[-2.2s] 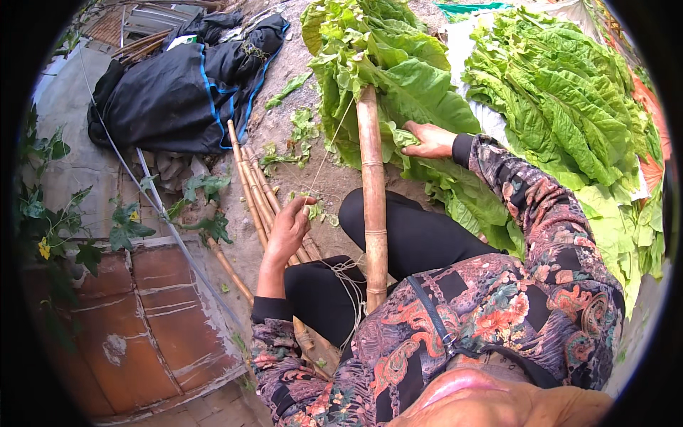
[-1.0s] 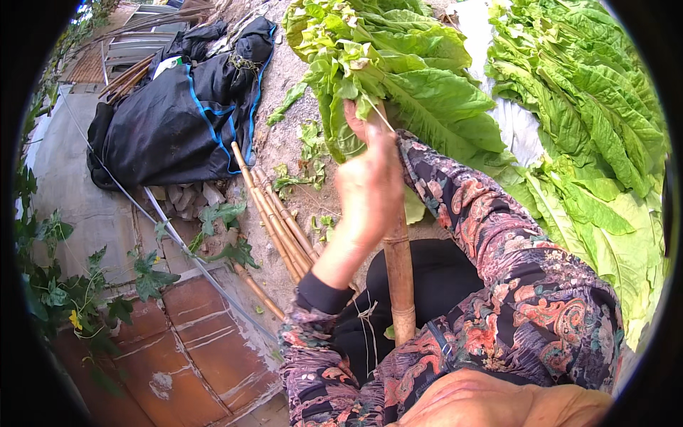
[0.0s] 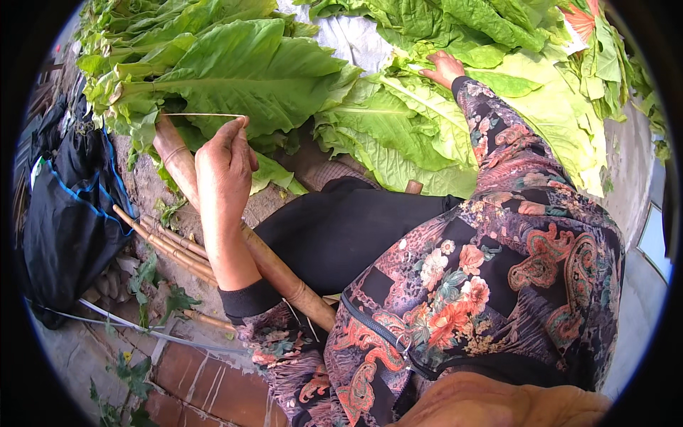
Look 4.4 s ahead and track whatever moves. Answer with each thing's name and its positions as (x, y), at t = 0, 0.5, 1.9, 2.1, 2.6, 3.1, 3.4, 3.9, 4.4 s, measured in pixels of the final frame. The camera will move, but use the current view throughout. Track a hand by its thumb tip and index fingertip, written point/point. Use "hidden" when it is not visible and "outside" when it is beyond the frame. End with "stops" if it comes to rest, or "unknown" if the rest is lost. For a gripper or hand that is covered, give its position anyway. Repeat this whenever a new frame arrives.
thin pale twine: (213, 114) (206, 128) (210, 131) (218, 124) (186, 140) (160, 146) (148, 150) (166, 123) (165, 123)
bunch of green tobacco leaves: (470, 80) hidden (469, 91) (474, 117) (361, 146) (227, 48) (258, 57) (258, 71) (258, 71)
bunch of green tobacco leaves: hidden hidden hidden hidden hidden hidden hidden (471, 85) (478, 73)
left hand: (240, 131)/(244, 122) (237, 139)/(244, 128) (244, 141)/(250, 129) (247, 138)/(252, 125) (227, 147)/(224, 131) (153, 153)/(156, 147) (144, 166)/(150, 155) (183, 131)/(188, 120) (185, 130)/(188, 118)
right hand: (425, 72)/(430, 57) (453, 81)/(451, 65) (433, 38)/(441, 39) (413, 115)/(421, 101) (256, 56)/(236, 42) (166, 104)/(160, 85) (214, 123)/(207, 93) (431, 83)/(429, 72) (468, 56)/(467, 47)

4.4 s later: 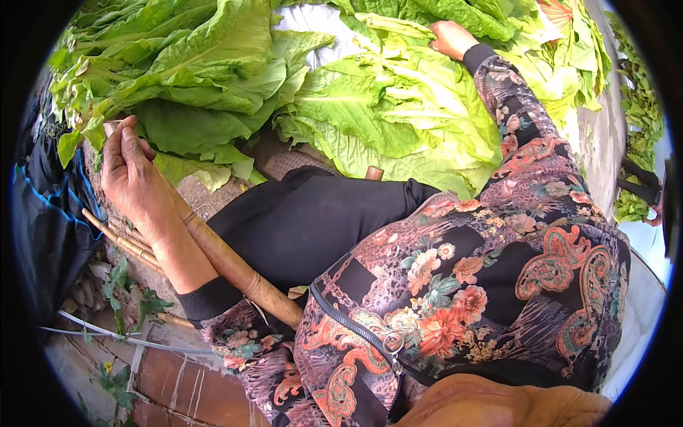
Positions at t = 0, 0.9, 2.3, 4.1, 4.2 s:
thin pale twine: (113, 122) hidden (225, 336) (115, 181) (119, 169)
bunch of green tobacco leaves: (443, 59) (341, 118) (204, 153) (223, 125) (223, 125)
left hand: (131, 127)/(135, 115) (165, 150)/(135, 136) (76, 161)/(79, 157) (128, 209)/(130, 194) (133, 196)/(135, 181)
right hand: (432, 41)/(431, 32) (278, 92)/(270, 83) (112, 123)/(105, 120) (360, 58)/(363, 51) (373, 68)/(376, 60)

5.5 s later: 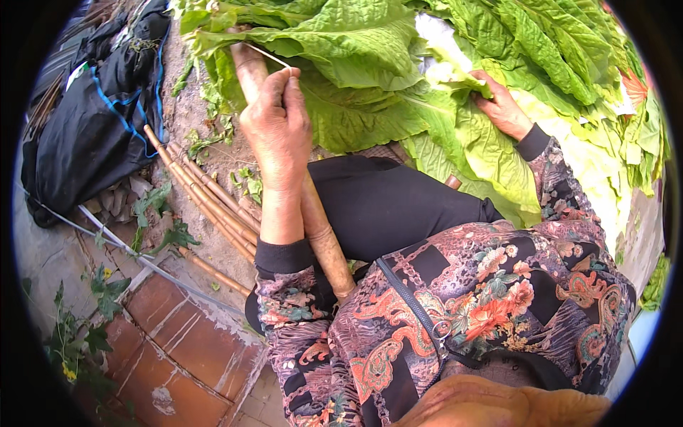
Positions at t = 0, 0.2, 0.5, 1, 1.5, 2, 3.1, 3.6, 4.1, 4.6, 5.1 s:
thin pale twine: (271, 57) (254, 71) (241, 111) (255, 41) (281, 37) (270, 48) (275, 38) (270, 50) (298, 75) (294, 70) (291, 66)
bunch of green tobacco leaves: (491, 144) (389, 152) (333, 132) (298, 112) (359, 126) stops
bunch of green tobacco leaves: hidden hidden hidden hidden (532, 142) (525, 131) (526, 128) (513, 127) (453, 93) (367, 12) (326, 21)
left hand: (292, 79)/(294, 73) (277, 100)/(278, 91) (245, 155)/(248, 151) (244, 44)/(241, 42) (302, 53)/(296, 46) (297, 59)/(293, 52) (302, 54)/(293, 48) (307, 63)/(291, 58) (343, 94)/(339, 95) (233, 104)/(235, 99) (302, 96)/(305, 84)
right hand: (474, 100)/(467, 80) (345, 130)/(335, 109) (249, 96)/(244, 93) (242, 41)/(240, 34) (493, 116)/(505, 105) (492, 122)/(506, 118) (514, 114)/(516, 108) (502, 89)/(505, 79) (415, 22)/(413, 10) (286, 36)/(292, 13) (359, 67)/(362, 32)

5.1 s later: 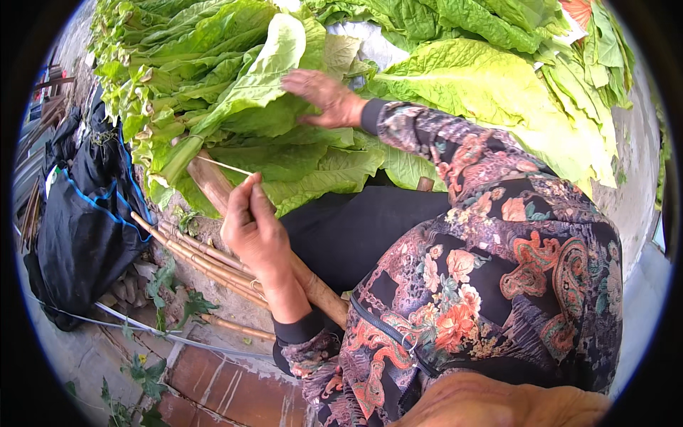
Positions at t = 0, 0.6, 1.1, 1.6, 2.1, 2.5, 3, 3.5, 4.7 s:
thin pale twine: (228, 167) (247, 149) (250, 149) (237, 165) (339, 363) (222, 177) (233, 142) (237, 142) (236, 151)
bunch of yellow-tipped tobacco leaves: hidden (471, 56) (505, 101) (431, 152) (297, 224) (324, 121) (324, 132) stops
left hand: (248, 192)/(247, 178) (270, 170)/(268, 159) (273, 167)/(271, 156) (266, 188)/(264, 178) (209, 234)/(206, 227) (226, 194)/(222, 187) (261, 161)/(251, 138) (264, 161)/(252, 138) (265, 167)/(253, 146)
right hand: (301, 118)/(291, 83) (438, 63)/(433, 47) (472, 102)/(480, 84) (427, 114)/(400, 94) (251, 189)/(223, 187) (227, 161)/(205, 152) (377, 86)/(376, 79) (419, 56)/(421, 46) (368, 114)/(370, 106)

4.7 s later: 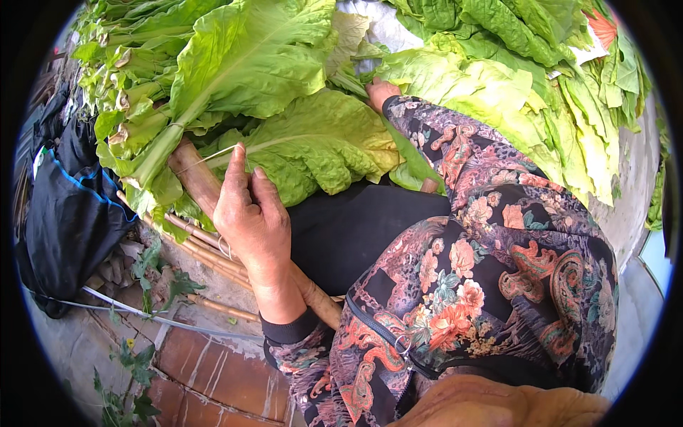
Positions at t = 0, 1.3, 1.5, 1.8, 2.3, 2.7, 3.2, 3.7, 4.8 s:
thick bamboo pole: (293, 272) (293, 272) (293, 272) (293, 272) (293, 272) (293, 272) (293, 272) (293, 272) (332, 310)
thin pale twine: (219, 154) (215, 153) (217, 152) (215, 152) (215, 180) (310, 366) hidden hidden (271, 296)
bunch of green tobacco leaves: hidden (506, 120) (487, 91) (461, 78) (457, 105) (330, 49) (296, 84) (261, 59) (309, 75)
left hand: (254, 174)/(240, 147) (245, 172)/(234, 148) (246, 174)/(233, 148) (253, 174)/(237, 148) (257, 201)/(238, 178) (245, 294)/(240, 282) (202, 201)/(199, 194) (162, 160)/(166, 153) (393, 370)/(387, 364)
right hand: (368, 101)/(371, 91) (517, 58)/(522, 39) (484, 46)/(483, 30) (449, 28)/(453, 17) (427, 57)/(433, 35) (216, 170)/(203, 167) (233, 178)/(226, 159) (182, 129)/(172, 102) (215, 282)/(225, 262)

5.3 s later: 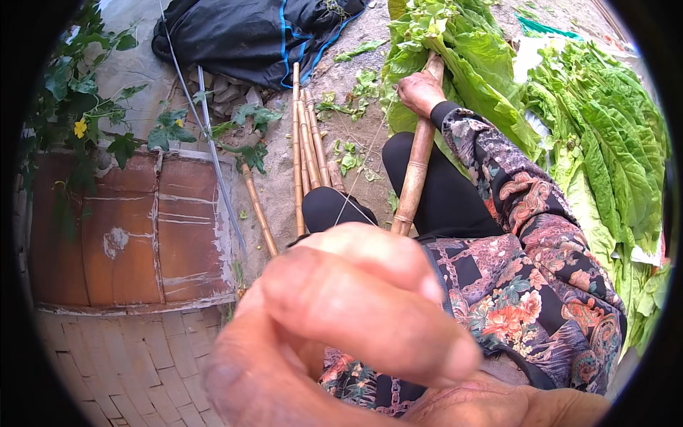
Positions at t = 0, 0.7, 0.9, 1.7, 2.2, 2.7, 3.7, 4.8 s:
thick bamboo pole: (414, 179) (419, 182) (402, 152) (414, 121) (413, 98) stops
thin pale twine: (368, 155) (379, 217) (360, 211) (346, 213) (441, 32) (458, 65) (455, 68) (369, 199)
bunch of green tobacco leaves: hidden hidden (550, 187) (550, 187) (550, 187) (537, 195) (546, 174) (449, 124)
left hand: outside (339, 286)/(371, 87) (376, 134)/(365, 120) (329, 192)/(330, 180) (429, 47)/(440, 50) (460, 86)/(463, 81) (459, 93)/(463, 85) (406, 43)/(400, 42)
right hand: (402, 89)/(410, 94) (412, 85)/(418, 89) (380, 79)/(391, 81) (402, 71)/(406, 72) (466, 144)/(458, 126) (561, 154)/(574, 153) (549, 145)/(554, 136) (424, 54)/(416, 52)

